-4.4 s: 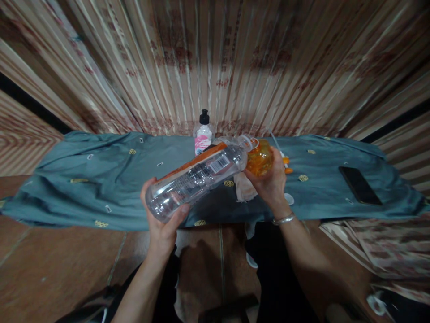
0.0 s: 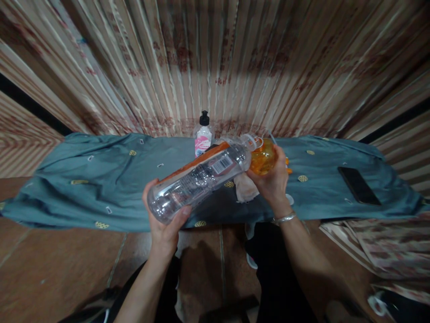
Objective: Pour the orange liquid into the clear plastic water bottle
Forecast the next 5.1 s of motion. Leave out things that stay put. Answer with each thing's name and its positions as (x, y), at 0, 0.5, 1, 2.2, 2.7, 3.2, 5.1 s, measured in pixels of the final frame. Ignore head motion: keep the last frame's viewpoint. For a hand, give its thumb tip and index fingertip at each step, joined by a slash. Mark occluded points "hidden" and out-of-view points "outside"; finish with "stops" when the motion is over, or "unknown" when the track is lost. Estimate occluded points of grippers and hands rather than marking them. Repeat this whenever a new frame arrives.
clear plastic water bottle with orange label: (200, 179) (196, 179) (195, 181) (193, 182) (190, 184) (187, 183) hidden
small orange translucent bottle: (263, 157) (261, 156) (258, 159) (255, 161) (252, 163) (250, 163) (256, 164)
left hand: (187, 206)/(156, 182) (184, 209)/(151, 183) (182, 210)/(150, 184) (178, 210)/(148, 184) (173, 208)/(144, 184) (169, 207)/(142, 184) unknown
right hand: (244, 167)/(271, 145) (241, 168)/(268, 144) (238, 170)/(264, 146) (235, 172)/(263, 147) (233, 172)/(260, 148) (232, 172)/(258, 148) (236, 174)/(264, 150)

